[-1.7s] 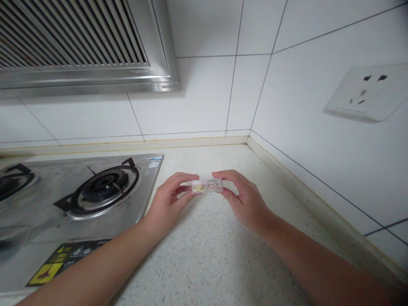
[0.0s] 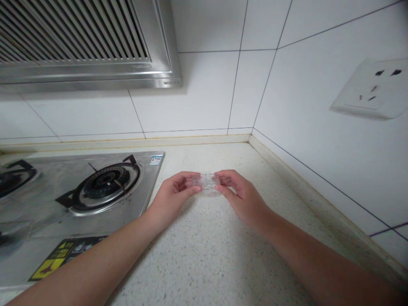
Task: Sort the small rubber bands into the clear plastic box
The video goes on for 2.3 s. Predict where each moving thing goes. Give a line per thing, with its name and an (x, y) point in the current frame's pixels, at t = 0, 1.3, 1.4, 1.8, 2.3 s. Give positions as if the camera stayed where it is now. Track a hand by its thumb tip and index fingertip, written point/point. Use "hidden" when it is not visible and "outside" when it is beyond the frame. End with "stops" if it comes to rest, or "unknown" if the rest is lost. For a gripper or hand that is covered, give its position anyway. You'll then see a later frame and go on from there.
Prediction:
small clear plastic box: (208, 184) (250, 169) (255, 170) stops
left hand: (203, 188)/(199, 177) (207, 188)/(209, 189) (206, 190)/(209, 189) (206, 193)/(210, 192) (204, 203)/(213, 202)
right hand: (216, 186)/(215, 177) (243, 179)/(252, 159) (249, 179)/(257, 161) (258, 177)/(262, 165) (258, 175)/(256, 166)

